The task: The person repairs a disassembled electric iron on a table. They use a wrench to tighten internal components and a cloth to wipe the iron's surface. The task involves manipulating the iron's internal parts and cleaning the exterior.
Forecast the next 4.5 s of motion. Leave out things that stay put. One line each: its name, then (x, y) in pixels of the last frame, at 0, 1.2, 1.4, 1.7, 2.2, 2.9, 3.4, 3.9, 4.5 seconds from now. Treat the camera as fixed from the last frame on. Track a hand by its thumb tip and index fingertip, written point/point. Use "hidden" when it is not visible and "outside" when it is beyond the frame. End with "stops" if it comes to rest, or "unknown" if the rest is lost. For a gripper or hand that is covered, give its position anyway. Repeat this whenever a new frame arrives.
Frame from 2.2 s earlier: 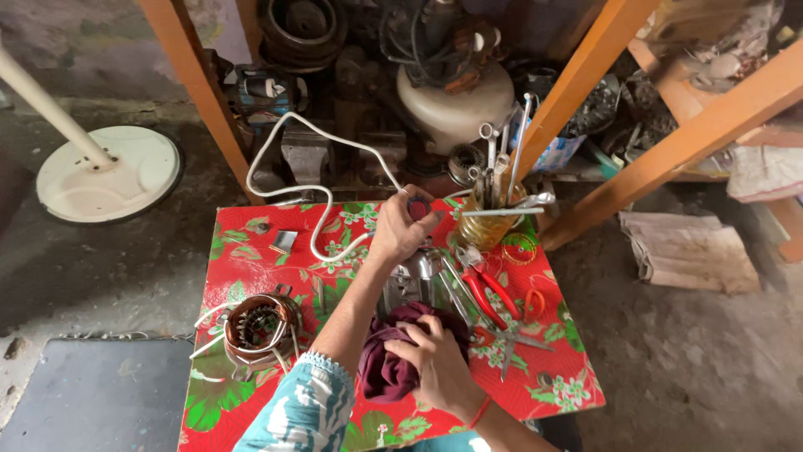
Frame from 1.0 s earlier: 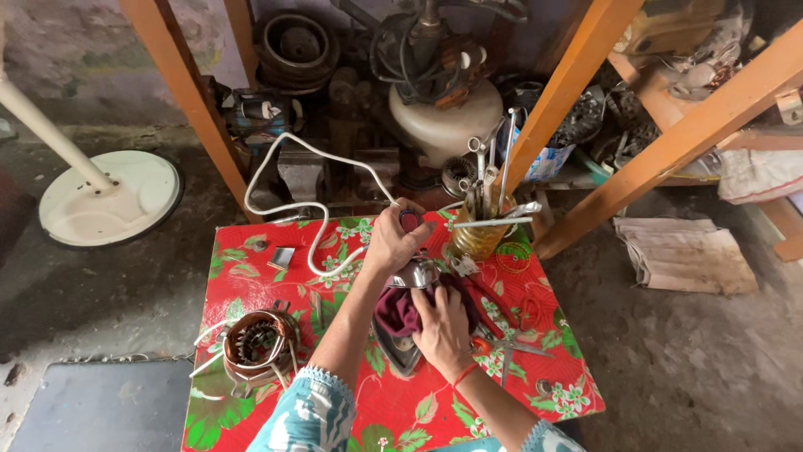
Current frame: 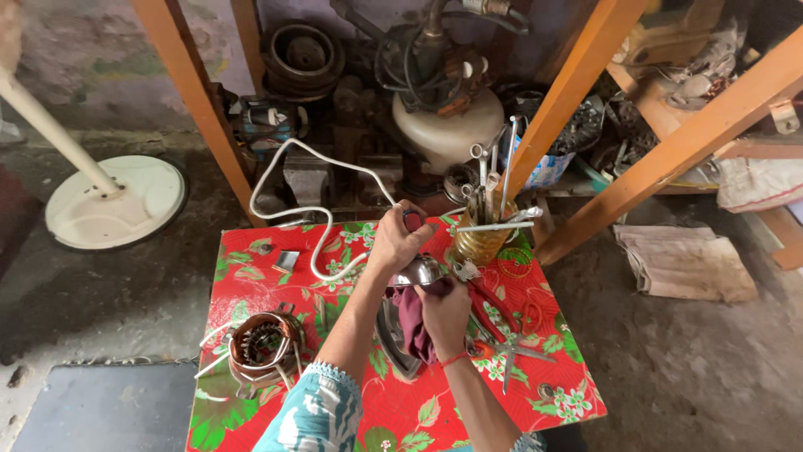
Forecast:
maroon cloth: (417, 314) (466, 293) (471, 296) (471, 297) (469, 297) stops
chrome iron cover with blue handle and white cord: (414, 256) (413, 247) (412, 245) (414, 245) (414, 249) (418, 266) (407, 274) (412, 297) (408, 298)
left hand: (430, 227)/(416, 219) (431, 217)/(416, 212) (429, 215)/(414, 209) (426, 216)/(410, 208) (430, 222)/(415, 213) (437, 248)/(414, 228) (437, 292)/(417, 260) (445, 345)/(431, 311) (438, 342)/(415, 311)
right hand: (415, 282)/(428, 279) (468, 306)/(483, 285) (471, 307)/(485, 288) (471, 309)/(488, 289) (471, 309)/(487, 288) (470, 306)/(488, 287) (465, 307)/(483, 285) (470, 310)/(483, 283) (471, 311)/(485, 286)

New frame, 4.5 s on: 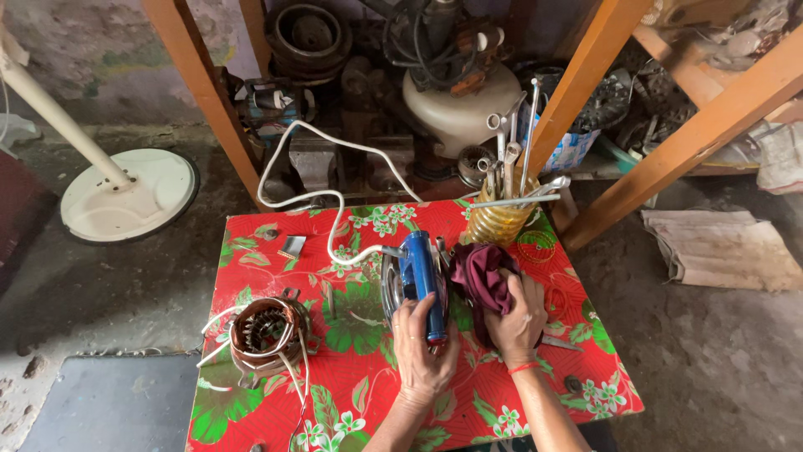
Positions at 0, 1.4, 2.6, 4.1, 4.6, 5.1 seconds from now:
maroon cloth: (481, 276) (316, 207) (358, 227) stops
left hand: (452, 328)/(427, 294) (440, 324)/(412, 297) (430, 341)/(381, 278) (449, 358)/(391, 269) (445, 350)/(387, 270) (437, 342)/(382, 264)
right hand: (487, 296)/(502, 269) (323, 201)/(332, 186) (455, 287)/(453, 271) (447, 288)/(451, 267) stops

